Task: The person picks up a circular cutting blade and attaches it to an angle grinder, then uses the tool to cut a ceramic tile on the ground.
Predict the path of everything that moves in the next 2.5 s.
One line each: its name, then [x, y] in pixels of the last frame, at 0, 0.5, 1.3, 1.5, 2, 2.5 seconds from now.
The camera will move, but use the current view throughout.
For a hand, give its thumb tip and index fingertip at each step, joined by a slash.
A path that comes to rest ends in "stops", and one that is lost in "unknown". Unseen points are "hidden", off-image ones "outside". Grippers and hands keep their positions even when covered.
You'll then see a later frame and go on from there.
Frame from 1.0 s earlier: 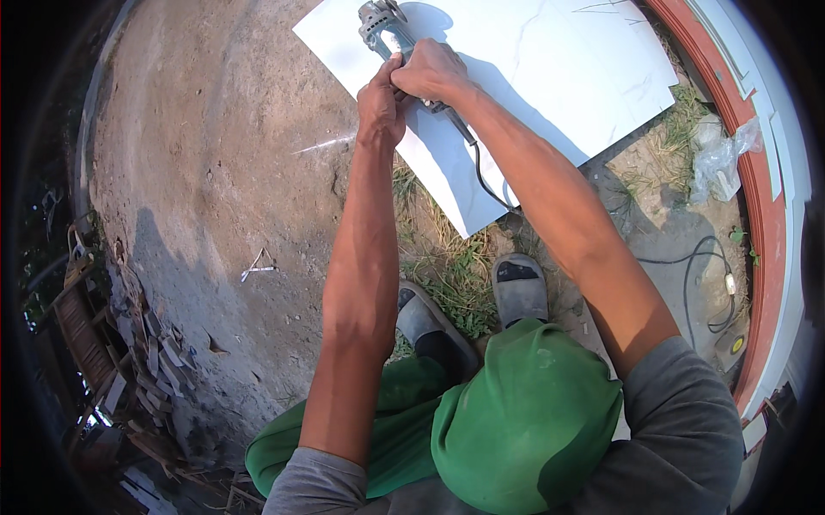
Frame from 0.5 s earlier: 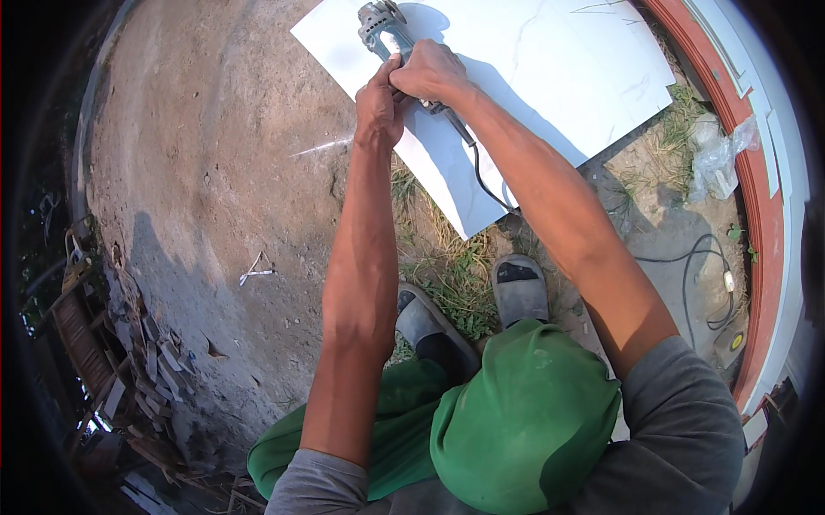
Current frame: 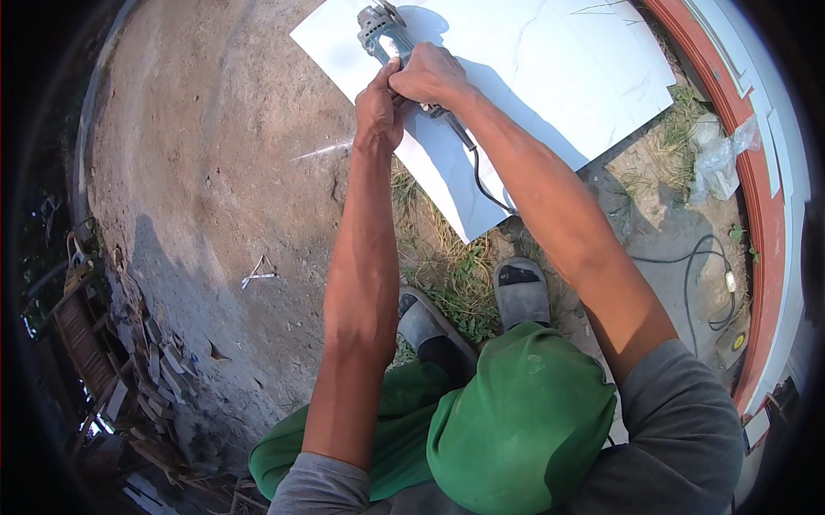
corded teal and gray angle grinder: [393, 48] [398, 50] [405, 60] [407, 61] [387, 71] [411, 62]
left hand: [390, 63]/[406, 64] [396, 68]/[412, 68] [404, 76]/[418, 78] [407, 78]/[421, 80] [388, 93]/[408, 88] [413, 76]/[426, 76]
right hand: [403, 85]/[417, 81] [409, 84]/[424, 85] [416, 100]/[429, 96] [419, 101]/[434, 99] [420, 120]/[435, 118] [432, 106]/[441, 107]

